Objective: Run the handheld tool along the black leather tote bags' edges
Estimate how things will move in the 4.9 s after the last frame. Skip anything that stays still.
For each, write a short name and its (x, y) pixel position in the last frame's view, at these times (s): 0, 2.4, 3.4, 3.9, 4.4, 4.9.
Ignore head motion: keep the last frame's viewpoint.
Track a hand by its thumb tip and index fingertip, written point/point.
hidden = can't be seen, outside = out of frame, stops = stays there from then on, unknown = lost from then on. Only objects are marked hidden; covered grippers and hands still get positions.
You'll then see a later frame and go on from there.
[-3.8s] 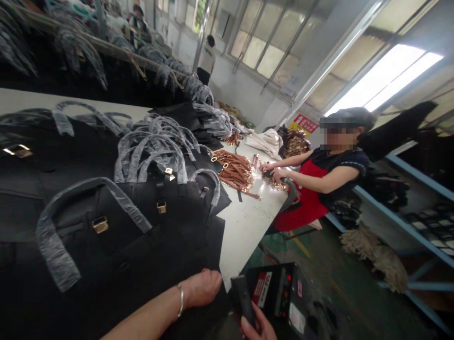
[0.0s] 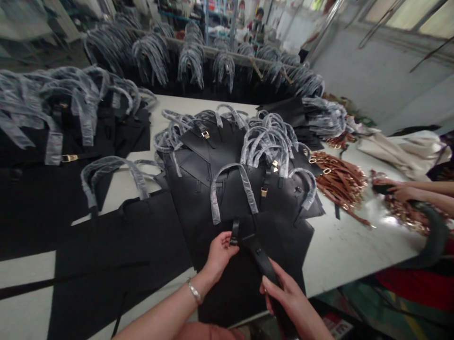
black handheld trimmer with hose: (263, 264) (348, 314) (280, 257) (257, 258) (257, 252) (250, 256)
left hand: (241, 250)/(238, 236) (239, 204)/(238, 199) (247, 265)/(257, 258) (248, 277)/(252, 271) (246, 276)/(255, 269) (248, 285)/(252, 282)
right hand: (263, 276)/(260, 257) (347, 326)/(351, 316) (277, 257)/(282, 246) (253, 266)/(257, 249) (252, 257)/(255, 244) (250, 270)/(250, 248)

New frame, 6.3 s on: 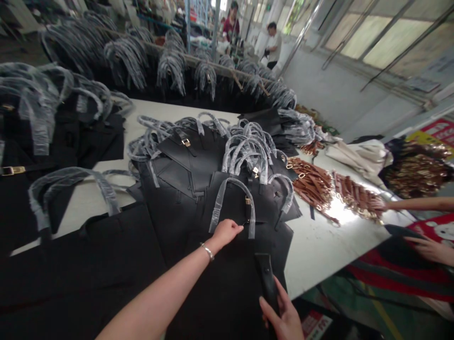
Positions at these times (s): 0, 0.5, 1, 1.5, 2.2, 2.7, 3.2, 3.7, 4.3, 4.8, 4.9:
black handheld trimmer with hose: (267, 280) (289, 287) (288, 290) (287, 292) (296, 273) (297, 281) (303, 305) (306, 319) (297, 307) (291, 291) (292, 292)
black leather tote bag with wrapped handle: (231, 288) (231, 296) (228, 270) (144, 246) stops
black leather tote bag with wrapped handle: (248, 206) (248, 206) (248, 206) (248, 206) (248, 206) (248, 206) (248, 206) (248, 206) (248, 206) (240, 243) (241, 245)
left hand: (242, 227)/(238, 231) (218, 233)/(209, 217) (192, 234)/(184, 226) (144, 224)/(140, 212) (246, 267)/(254, 253) (245, 268)/(254, 255) (270, 269)/(271, 273) (275, 277)/(275, 278) (272, 247)/(277, 249) (260, 246)/(266, 235) (261, 246)/(267, 236)
right hand: (263, 294)/(272, 276) (280, 287)/(288, 279) unknown

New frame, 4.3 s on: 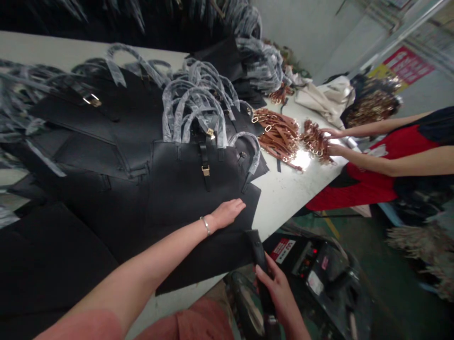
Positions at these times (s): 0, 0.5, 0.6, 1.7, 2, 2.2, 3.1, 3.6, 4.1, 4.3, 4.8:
black handheld trimmer with hose: (259, 255) (253, 244) (254, 245) (242, 223) (244, 219) (246, 211) (231, 217) (226, 213) (247, 208) (250, 203) (252, 193)
black leather tote bag with wrapped handle: (200, 212) (198, 216) (201, 217) (196, 250) (190, 247) (191, 247) (197, 249) (196, 249) (191, 245) stops
left hand: (236, 209)/(242, 209) (225, 211)/(231, 200) (225, 212)/(231, 200) (227, 268)/(233, 248) (217, 228)/(223, 216) (217, 230)/(222, 217) (211, 207)/(220, 191) (209, 208)/(219, 189) (201, 218)/(207, 211) stops
right hand: (257, 265)/(259, 250) (250, 249)/(249, 240) (250, 249)/(250, 239) (238, 231)/(245, 218) (238, 214)/(240, 208) (239, 204)/(240, 201) (228, 226)/(232, 212) (221, 219)/(223, 208) (241, 207)/(245, 202) (245, 194)/(246, 197) (246, 190)/(248, 191)

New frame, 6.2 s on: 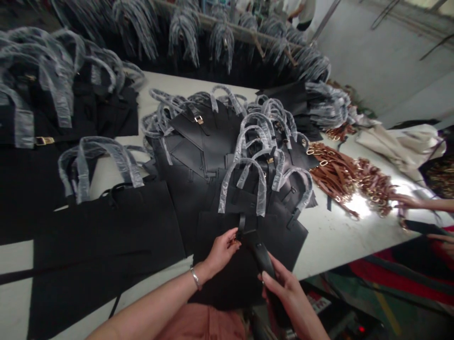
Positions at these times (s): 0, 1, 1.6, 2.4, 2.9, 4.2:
black handheld trimmer with hose: (265, 264) (249, 255) (259, 249) (228, 233) (212, 235) (219, 240)
black leather tote bag with wrapped handle: (245, 264) (238, 269) (238, 271) (242, 270) (242, 270) (237, 269)
left hand: (241, 245)/(241, 230) (234, 231)/(236, 238) (228, 222)/(233, 217) (226, 260)/(235, 254) (225, 260)/(231, 259) (209, 206)/(204, 211)
right hand: (258, 270)/(258, 251) (249, 274)/(250, 252) (257, 259)/(260, 245) (226, 244)/(230, 230) (211, 249)/(213, 228) (217, 255)/(222, 235)

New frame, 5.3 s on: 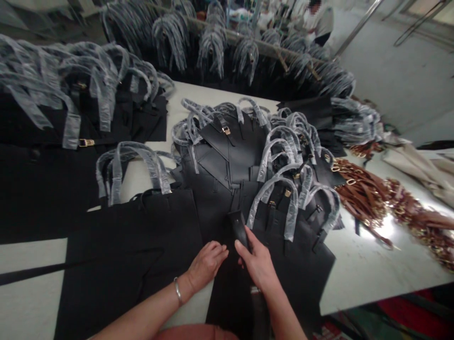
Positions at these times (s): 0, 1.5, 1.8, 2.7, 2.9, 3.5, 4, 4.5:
black handheld trimmer with hose: (240, 234) (239, 233) (268, 258) (296, 286) (319, 285) (336, 291) (354, 305) (313, 299)
black leather tote bag with wrapped handle: (268, 288) (268, 288) (268, 288) (264, 294) (267, 299) (297, 305) (330, 312) (274, 300)
left hand: (225, 256)/(231, 253) (225, 262)/(228, 262) (227, 261)/(233, 255) (246, 238)/(241, 235) (243, 235)/(241, 238) (255, 234)/(263, 230) (346, 245)/(330, 255) (266, 267)/(273, 259)
right hand: (238, 244)/(243, 229) (240, 242)/(244, 226) (269, 267)/(270, 252) (300, 300)/(299, 282) (320, 288)/(318, 277) (341, 292)/(336, 279) (357, 314)/(352, 299) (320, 311)/(313, 291)

